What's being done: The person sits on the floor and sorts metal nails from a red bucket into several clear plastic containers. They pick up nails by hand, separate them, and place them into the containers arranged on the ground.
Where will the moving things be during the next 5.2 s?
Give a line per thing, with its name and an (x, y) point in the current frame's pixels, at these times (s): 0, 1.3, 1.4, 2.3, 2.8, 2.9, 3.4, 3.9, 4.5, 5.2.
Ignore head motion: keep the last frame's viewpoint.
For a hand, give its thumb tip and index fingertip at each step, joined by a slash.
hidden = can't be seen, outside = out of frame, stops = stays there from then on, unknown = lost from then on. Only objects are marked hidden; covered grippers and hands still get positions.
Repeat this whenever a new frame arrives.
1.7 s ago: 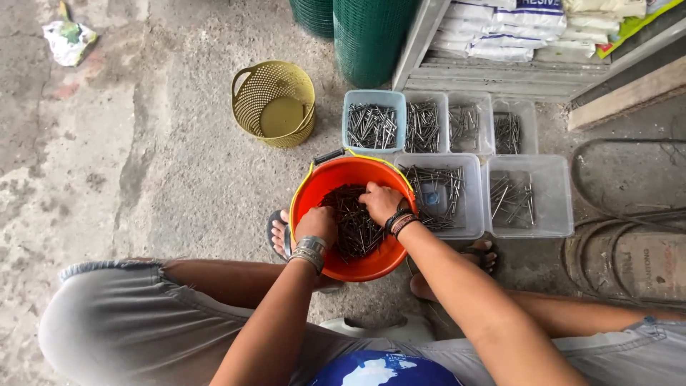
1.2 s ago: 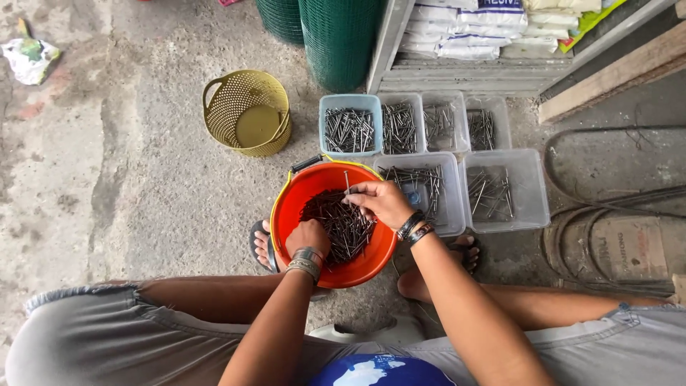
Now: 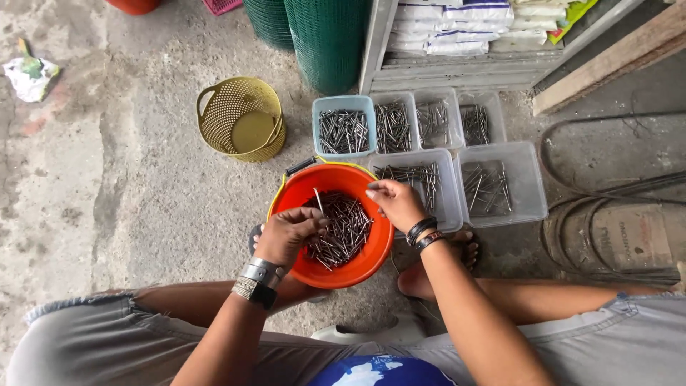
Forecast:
steel nail: hidden (340, 215) (345, 210) (396, 110) hidden hidden hidden hidden hidden hidden
left hand: (324, 223)/(322, 216) (319, 217)/(316, 208) (318, 219)/(319, 210) (325, 228)/(325, 220) (337, 222)/(337, 218) (338, 221)/(337, 215) (341, 197)/(343, 197) (369, 156)/(372, 159) (320, 206)/(314, 203) (325, 231)/(328, 224)
right hand: (373, 195)/(371, 186) (340, 216)/(339, 216) (345, 211)/(345, 206) (395, 117)/(396, 115) (393, 187)/(392, 180) (396, 185)/(394, 177) (399, 181)/(398, 174) (377, 206)/(376, 199) (349, 216)/(349, 212) (344, 226)/(342, 218)

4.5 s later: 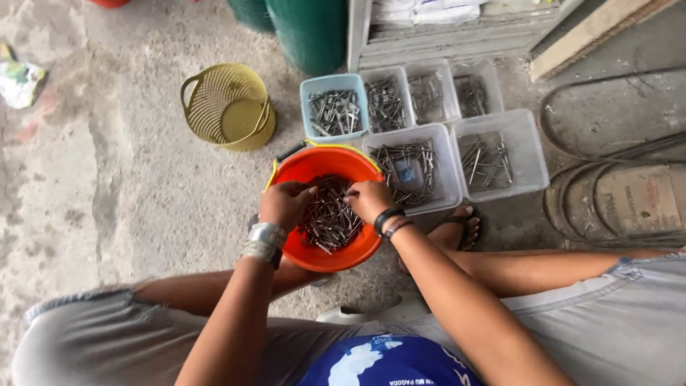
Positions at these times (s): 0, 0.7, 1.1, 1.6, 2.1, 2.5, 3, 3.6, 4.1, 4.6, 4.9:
steel nail: hidden hidden hidden hidden hidden (321, 178) (340, 190) (332, 183) (334, 186) (335, 185) (338, 179)
steel nail: hidden hidden hidden hidden hidden (345, 172) (343, 169) (341, 181) (339, 185) (340, 184) (366, 145)
left hand: (315, 190)/(308, 187) (322, 215)/(325, 209) (332, 219)/(341, 215) (323, 220)/(333, 220) (344, 227)/(346, 221) (309, 176)/(305, 178) (340, 199)/(336, 198) (334, 195)/(332, 192) (338, 196)/(335, 194) (338, 196)/(335, 193) (341, 190)/(339, 189)
right hand: (345, 199)/(346, 195) (343, 209)/(340, 202) (354, 201)/(354, 203) (356, 206)/(362, 210) (358, 207)/(362, 208) (355, 184)/(355, 177) (347, 181)/(345, 177) (342, 192)/(343, 189) (342, 194)/(343, 190) (344, 194)/(344, 190) (366, 152)/(366, 154)

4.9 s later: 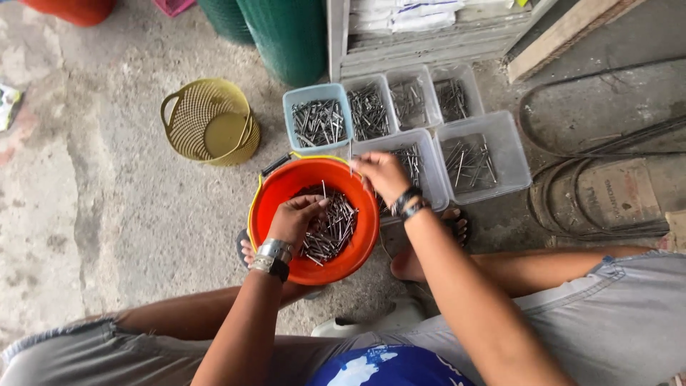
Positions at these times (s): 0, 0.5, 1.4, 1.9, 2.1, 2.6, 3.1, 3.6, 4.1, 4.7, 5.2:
steel nail: (324, 191) (346, 171) hidden hidden hidden hidden hidden hidden hidden hidden hidden
steel nail: hidden hidden hidden hidden hidden (304, 196) (302, 194) (308, 197) (308, 194) (310, 197) (314, 143)
left hand: (327, 202)/(325, 201) (347, 178)/(348, 179) (310, 225)/(303, 214) (313, 237)/(318, 231) (320, 221)/(316, 215) (301, 199)/(307, 197) (295, 199)/(299, 195) (312, 202)/(312, 193) (314, 200)/(314, 196) (313, 201)/(314, 198) (307, 121)/(305, 131)
right hand: (351, 163)/(350, 164) (420, 143)/(419, 145) (329, 225)/(328, 213) (334, 230)/(327, 225) (332, 216)/(328, 213) (328, 203)/(331, 198) (338, 193)/(340, 189) (323, 206)/(322, 197) (322, 208)/(320, 211) (348, 155)/(352, 159) (398, 159)/(399, 160)

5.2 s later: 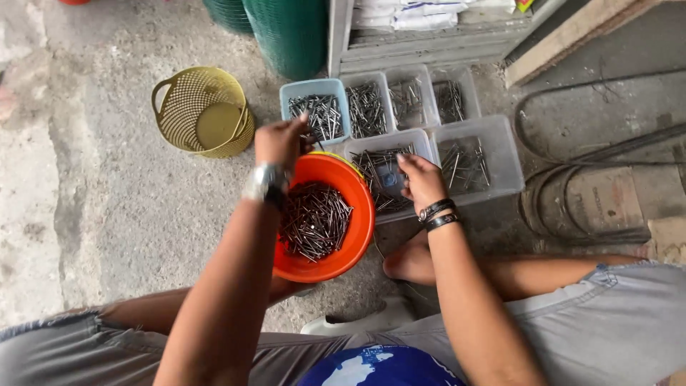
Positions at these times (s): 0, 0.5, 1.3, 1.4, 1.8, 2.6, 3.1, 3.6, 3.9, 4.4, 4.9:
steel nail: hidden hidden hidden (291, 191) (287, 187) (302, 188) (304, 190) (307, 191) (309, 191) (312, 191) (314, 186)
left hand: (308, 114)/(306, 125) (300, 200)/(294, 201) (309, 209)/(306, 201) (302, 202)/(299, 198) (295, 192)/(293, 191) (311, 196)/(310, 193) (313, 197)/(311, 195) (313, 199)/(312, 197) (315, 199)/(314, 198) (322, 201)/(319, 197) (326, 194)/(323, 191)
right hand: (398, 158)/(399, 158) (325, 195)/(326, 189) (313, 199)/(315, 193) (325, 228)/(324, 218) (333, 186)/(334, 182) (320, 207)/(318, 203) (319, 206)/(318, 200) (319, 207)/(319, 201) (321, 207)/(321, 201) (317, 209)/(318, 202) (318, 207)/(315, 199)

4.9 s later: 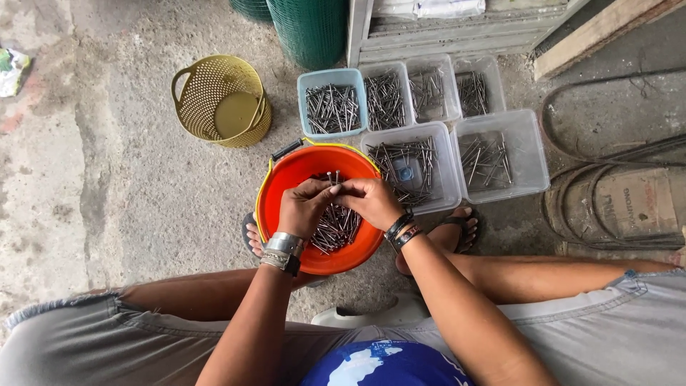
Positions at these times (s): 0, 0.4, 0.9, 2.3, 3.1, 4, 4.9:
steel nail: (330, 179) (362, 148) hidden hidden hidden hidden hidden
steel nail: (337, 179) (368, 147) hidden hidden hidden hidden hidden
left hand: (342, 187)/(339, 184) (342, 181)/(339, 175) (327, 189)/(323, 185) (313, 213)/(314, 207) (300, 196)/(300, 191) (324, 175)/(319, 167) (331, 225)/(328, 219)
right hand: (333, 200)/(331, 193) (364, 168)/(364, 165) (425, 111)/(426, 113) (330, 222)/(328, 203) (328, 207)/(326, 206) (325, 201)/(326, 185) (347, 201)/(345, 194)

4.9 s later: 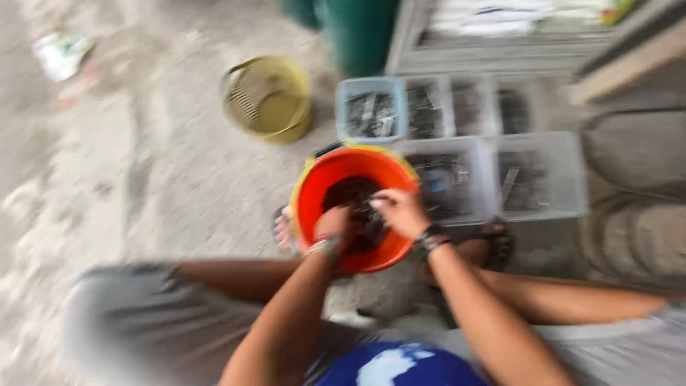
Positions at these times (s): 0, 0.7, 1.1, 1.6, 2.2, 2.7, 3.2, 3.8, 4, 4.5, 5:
steel nail: hidden hidden hidden hidden (374, 196) (368, 194) (373, 187) (433, 127) hidden hidden hidden
steel nail: hidden hidden hidden hidden hidden (364, 201) (368, 197) (379, 193) (395, 182) hidden hidden
left hand: (357, 226)/(355, 219) (340, 223)/(352, 216) (338, 220)/(349, 213) (346, 219)/(357, 217) (352, 197)/(350, 195) (363, 204)/(363, 204) (373, 198)/(369, 196) (381, 193)/(378, 195) (401, 180)/(394, 183) (450, 111)/(442, 114) (344, 192)/(339, 184)
right hand: (377, 202)/(375, 196) (364, 218)/(362, 214) (363, 217)/(359, 215) (364, 220)/(362, 214) (378, 197)/(373, 193) (371, 193)/(366, 182) (379, 187)/(371, 177) (440, 108)/(444, 102) (480, 111)/(482, 109) (426, 186)/(426, 181) (377, 202)/(374, 194)

